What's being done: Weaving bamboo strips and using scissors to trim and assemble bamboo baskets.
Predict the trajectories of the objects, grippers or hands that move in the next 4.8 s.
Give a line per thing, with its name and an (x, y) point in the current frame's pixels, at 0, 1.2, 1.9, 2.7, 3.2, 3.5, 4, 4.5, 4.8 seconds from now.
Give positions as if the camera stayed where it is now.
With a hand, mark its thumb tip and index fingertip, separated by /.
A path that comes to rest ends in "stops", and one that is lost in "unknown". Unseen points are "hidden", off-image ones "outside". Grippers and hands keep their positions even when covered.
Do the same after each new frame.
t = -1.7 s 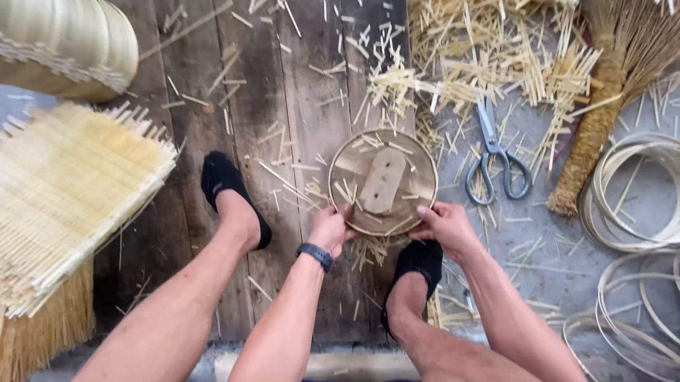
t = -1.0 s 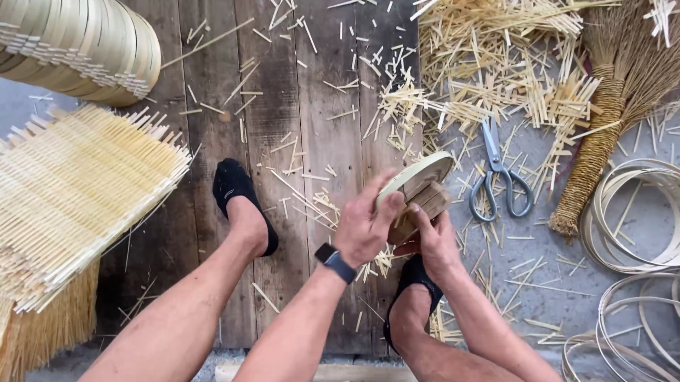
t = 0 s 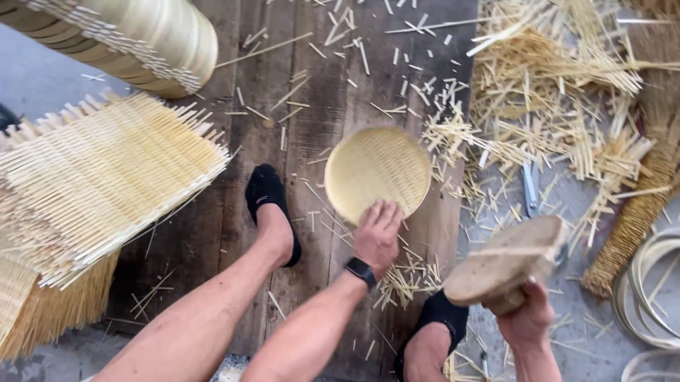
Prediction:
round woven bamboo basket: (378, 175) (299, 45) stops
round wooden mold with handle: (506, 261) (429, 231) (410, 203) hidden hidden hidden hidden hidden hidden
woven bamboo mat for a basket: (115, 180) (95, 181) (104, 178) (407, 214) (408, 201) (411, 207) (415, 205) (410, 202) (410, 202)
thin bamboo hoop: hidden hidden hidden hidden hidden outside outside (612, 213) (506, 245)
left hand: (392, 224)/(399, 205) (179, 206)/(155, 188) (160, 202)/(158, 196) (382, 256)/(381, 226) (361, 197)/(354, 186) (371, 197)/(363, 185) (376, 192)/(330, 164) (443, 163)/(470, 162) (396, 177)/(416, 189)
right hand: (533, 279)/(509, 258) (477, 248)/(450, 231) (429, 255)/(419, 255) (457, 227)/(457, 216) (471, 214)/(481, 204) (669, 277)/outside outside (564, 311)/(568, 302) outside/(630, 203)

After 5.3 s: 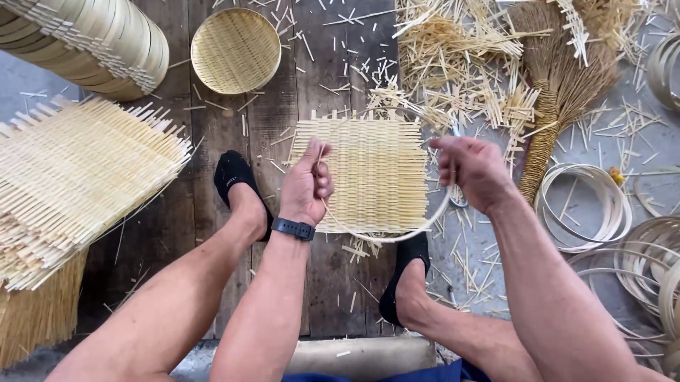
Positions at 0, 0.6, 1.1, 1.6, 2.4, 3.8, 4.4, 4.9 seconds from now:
woven bamboo mat for a basket: (361, 175) (361, 175) (361, 175) (361, 175) (373, 173) (363, 203) (364, 198) (381, 143)
thin bamboo hoop: (387, 170) (361, 180) (358, 174) (362, 179) (372, 176) (364, 199) (365, 195) (384, 136)
left hand: (315, 146)/(324, 161) (313, 179)/(308, 165) (313, 184)/(306, 173) (316, 183)/(312, 174) (362, 139)/(365, 130) (361, 150)/(357, 155) (346, 143)/(336, 163) (383, 142)/(372, 127)
right hand: (445, 139)/(440, 152) (407, 177)/(414, 178) (401, 171)/(409, 168) (405, 172)/(412, 170) (340, 228)/(341, 185) (383, 152)/(384, 165) (390, 149)/(391, 169) (507, 141)/(516, 148)

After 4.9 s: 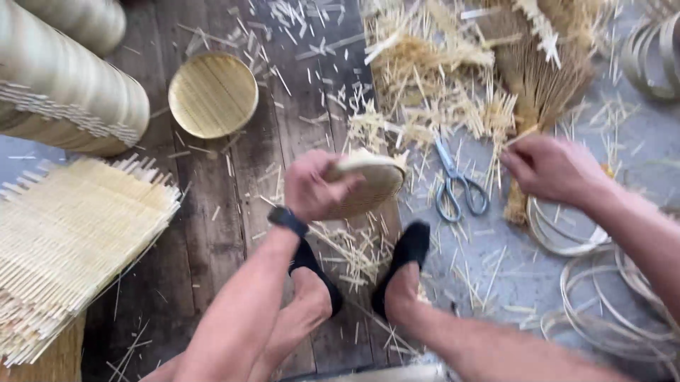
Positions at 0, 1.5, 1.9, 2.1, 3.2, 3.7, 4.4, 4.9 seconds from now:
woven bamboo mat for a basket: (359, 187) (369, 223) (370, 228) (367, 233) (360, 231) stops
metal scissors: (454, 178) (418, 210) (424, 205) (428, 211) (413, 202) stops
long woven bamboo offcut: hidden hidden hidden (401, 201) (401, 197) (403, 197) (413, 196) (435, 211)
left hand: (362, 184)/(349, 168) (382, 238)/(356, 194) (376, 246)/(367, 198) (367, 249)/(376, 202) (354, 247)/(371, 210) (345, 250)/(373, 222) (381, 242)/(347, 196) (368, 244)/(363, 197)
right hand: (498, 164)/(510, 169) (429, 228)/(444, 213) (428, 219)/(446, 212) (441, 216)/(451, 212) (427, 214)/(440, 204) (433, 213)/(440, 207) (418, 216)/(434, 199) (423, 207)/(434, 197)

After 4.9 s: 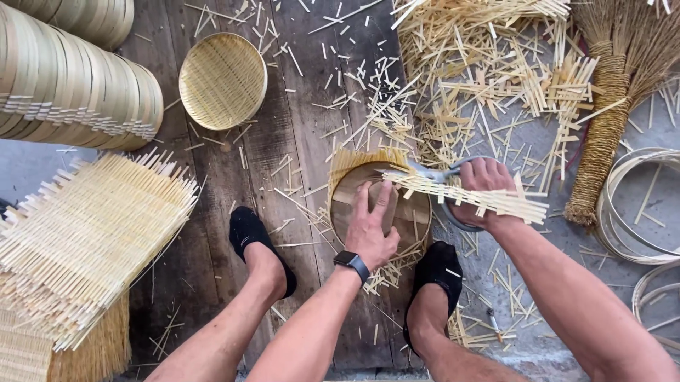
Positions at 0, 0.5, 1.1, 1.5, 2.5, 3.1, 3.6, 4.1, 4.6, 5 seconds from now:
round wooden mold with handle: (380, 211) (380, 214) (372, 208) (373, 209) (376, 218) (377, 233) (388, 239) (384, 229) (381, 212) (380, 206)
woven bamboo mat for a basket: (380, 209) (380, 213) (372, 209) (373, 209) (376, 218) (376, 233) (387, 239) (384, 229) (381, 211) (379, 206)
metal scissors: (442, 178) (445, 181) (453, 179) (448, 178) (446, 177) (494, 171) stops
long woven bamboo offcut: (465, 194) (462, 180) (479, 180) (493, 183) (486, 160) (558, 139) stops
left hand: (390, 227)/(383, 176) (388, 229)/(382, 179) (391, 233)/(394, 192) (392, 235)/(398, 206) (371, 258)/(398, 239) (360, 170)/(355, 187) (397, 190)/(389, 191) (338, 222)/(334, 219) (349, 237)/(353, 233) (356, 240)/(358, 236)
right hand: (457, 186)/(470, 175) (460, 189)/(468, 181) (469, 181)/(476, 179) (462, 180)/(477, 184) (464, 180)/(473, 181) (444, 204)/(451, 194) (418, 208)/(426, 208) (428, 222)/(429, 223) (421, 228)/(418, 228) (418, 224)/(420, 229)

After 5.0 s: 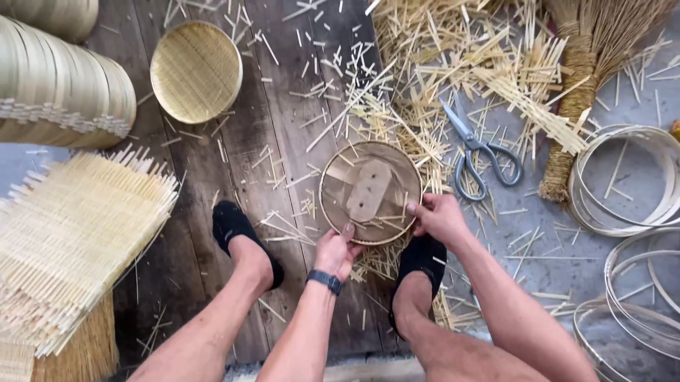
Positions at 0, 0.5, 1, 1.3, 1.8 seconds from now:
round wooden mold with handle: (371, 192) (392, 204) (465, 192) (463, 195) (479, 209)
woven bamboo mat for a basket: (371, 192) (383, 179) (333, 185) (350, 187) (251, 96)
left hand: (349, 227)/(352, 222) (364, 184)/(361, 172) (285, 199)/(300, 194) (315, 226)/(309, 205) (254, 158)/(267, 147)
right hand: (408, 207)/(411, 212) (383, 210)/(401, 196) (497, 202)/(468, 181) (487, 203)/(469, 181) (503, 215)/(488, 192)

